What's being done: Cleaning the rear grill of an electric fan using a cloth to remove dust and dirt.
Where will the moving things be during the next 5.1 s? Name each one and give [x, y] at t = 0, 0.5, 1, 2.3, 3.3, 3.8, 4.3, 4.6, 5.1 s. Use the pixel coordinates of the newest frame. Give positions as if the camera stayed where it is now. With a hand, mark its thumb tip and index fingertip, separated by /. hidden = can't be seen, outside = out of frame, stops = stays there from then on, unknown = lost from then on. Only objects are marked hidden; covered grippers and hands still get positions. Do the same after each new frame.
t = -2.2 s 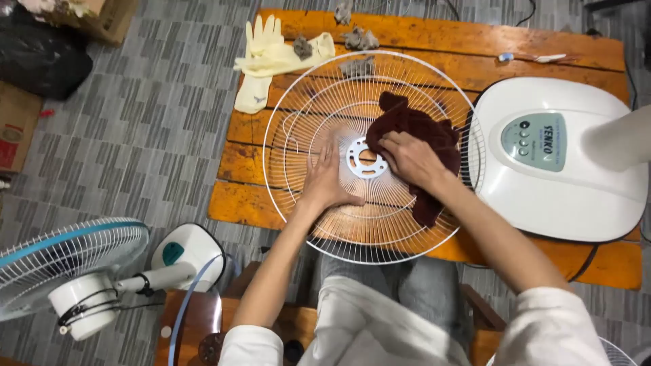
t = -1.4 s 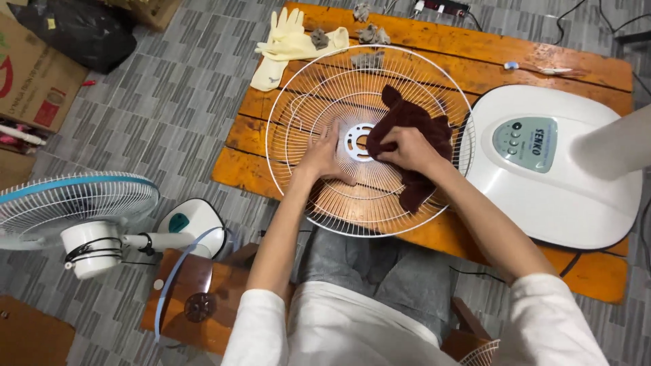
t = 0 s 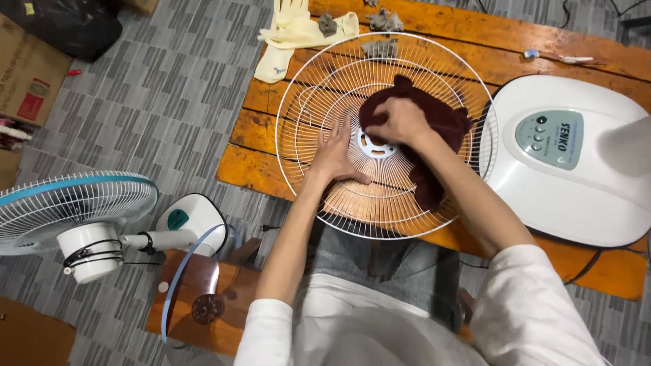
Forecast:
dark maroon cloth: [427, 132] [425, 130] [424, 131] [422, 129] [434, 134] [426, 144] [396, 151] [401, 145] [414, 144]
white wire rear fan grill: [379, 138] [380, 138] [380, 139] [379, 142] [379, 144] [381, 141] [392, 140] [390, 141] [392, 146]
left hand: [367, 184]/[347, 115] [369, 184]/[347, 116] [369, 185]/[348, 117] [368, 186]/[349, 119] [368, 187]/[345, 118] [343, 145]/[329, 113] [298, 155]/[304, 157] [298, 155]/[306, 158] [301, 165]/[309, 165]
right hand: [368, 130]/[375, 118] [373, 124]/[381, 111] [371, 124]/[371, 119] [375, 142]/[383, 140] [401, 133]/[411, 107] [406, 184]/[395, 165] [356, 183]/[344, 168] [363, 188]/[360, 165] [399, 167]/[398, 152]

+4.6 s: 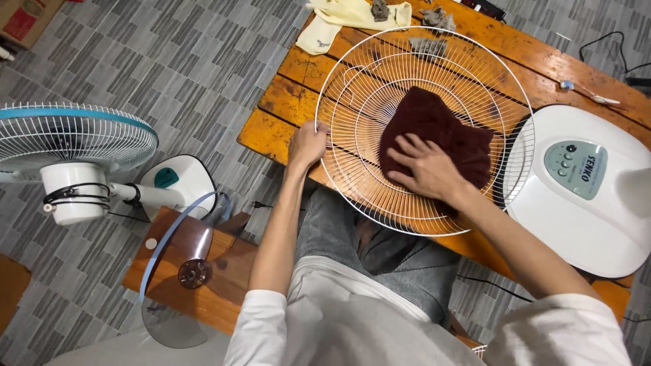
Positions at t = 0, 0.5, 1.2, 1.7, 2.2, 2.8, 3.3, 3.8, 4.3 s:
dark maroon cloth: [435, 138] [443, 141] [460, 145] [522, 168] [497, 161] [487, 169] [489, 170] [488, 166] [481, 166]
left hand: [327, 129]/[331, 135] [327, 140]/[332, 142] [414, 111]/[410, 82] [405, 120]/[407, 100] [405, 119]/[409, 98] [405, 120]/[404, 96] stops
right hand: [389, 174]/[387, 152] [424, 161]/[424, 146] [442, 153]/[448, 140] [522, 145]/[514, 131] [434, 151]/[438, 143] [435, 178]/[438, 174] [441, 177]/[442, 175] [429, 161]/[435, 161] [430, 162]/[431, 158]

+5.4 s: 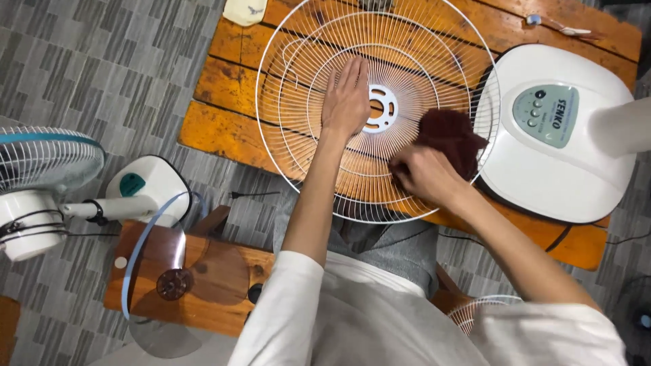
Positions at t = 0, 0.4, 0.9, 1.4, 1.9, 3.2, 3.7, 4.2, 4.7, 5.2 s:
dark maroon cloth: [446, 142] [443, 139] [443, 143] [440, 139] [436, 134] [429, 139] [430, 136] [429, 129] [434, 125] [442, 134]
right hand: [405, 171]/[396, 163] [388, 152]/[384, 143] [397, 174]/[393, 167] [385, 157]/[383, 156] [382, 134]/[372, 129] [381, 168]/[374, 158] [380, 161]/[373, 143] [387, 140]/[382, 133] [389, 142]/[385, 138] [434, 156]/[423, 149]

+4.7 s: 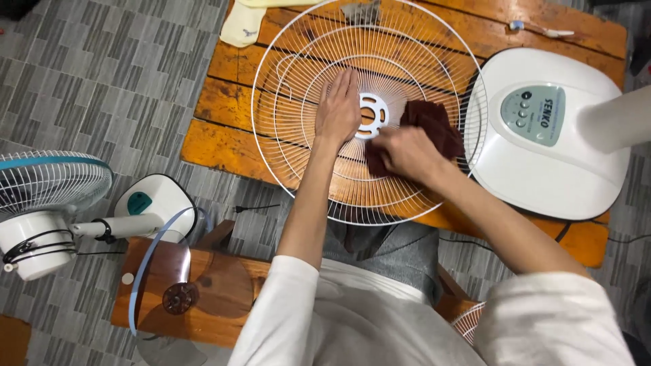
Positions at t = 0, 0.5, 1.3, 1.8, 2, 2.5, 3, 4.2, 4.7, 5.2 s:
dark maroon cloth: [425, 132] [434, 140] [448, 113] [452, 108] [458, 110] [453, 112] stops
right hand: [383, 150]/[379, 147] [428, 161]/[416, 155] [390, 139]/[393, 135] [400, 128]/[406, 125] [416, 132]/[416, 129] [393, 126]/[394, 121] [421, 134]/[425, 133] [415, 128]/[416, 123] [426, 129]/[426, 124] [405, 124]/[404, 119]

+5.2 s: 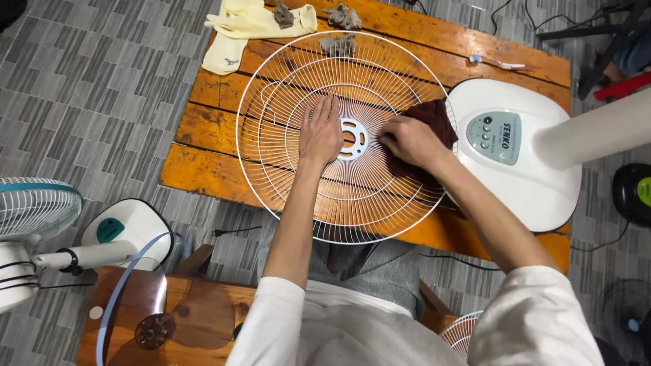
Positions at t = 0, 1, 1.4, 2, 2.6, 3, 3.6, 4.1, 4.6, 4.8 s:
right hand: [383, 140]/[382, 135] [390, 132]/[389, 125] [385, 133]/[383, 129] [394, 127]/[391, 121] [400, 140]/[403, 130] [390, 129]/[389, 116] [382, 129]/[373, 126] [379, 123]/[376, 119] [382, 119]/[378, 114] [375, 129]/[368, 123]

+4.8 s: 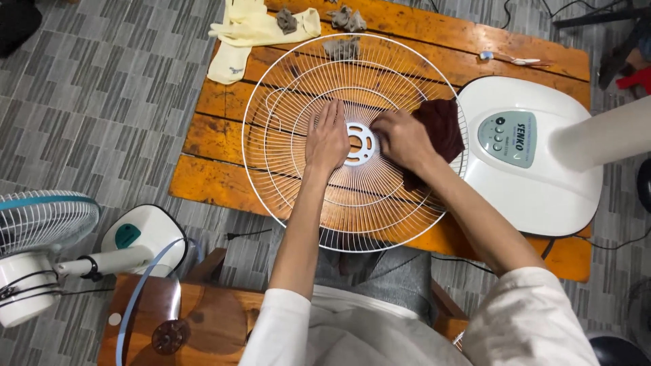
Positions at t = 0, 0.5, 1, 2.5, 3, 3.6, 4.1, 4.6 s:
dark maroon cloth: [431, 134] [429, 135] [430, 136] [412, 111] [417, 114] [411, 111] [411, 119] [408, 120]
right hand: [382, 133]/[374, 127] [387, 124]/[377, 112] [389, 124]/[380, 112] [394, 133]/[390, 127] [374, 130]/[374, 126] [390, 133]/[388, 122] [381, 132]/[378, 124] [392, 127]/[389, 117]

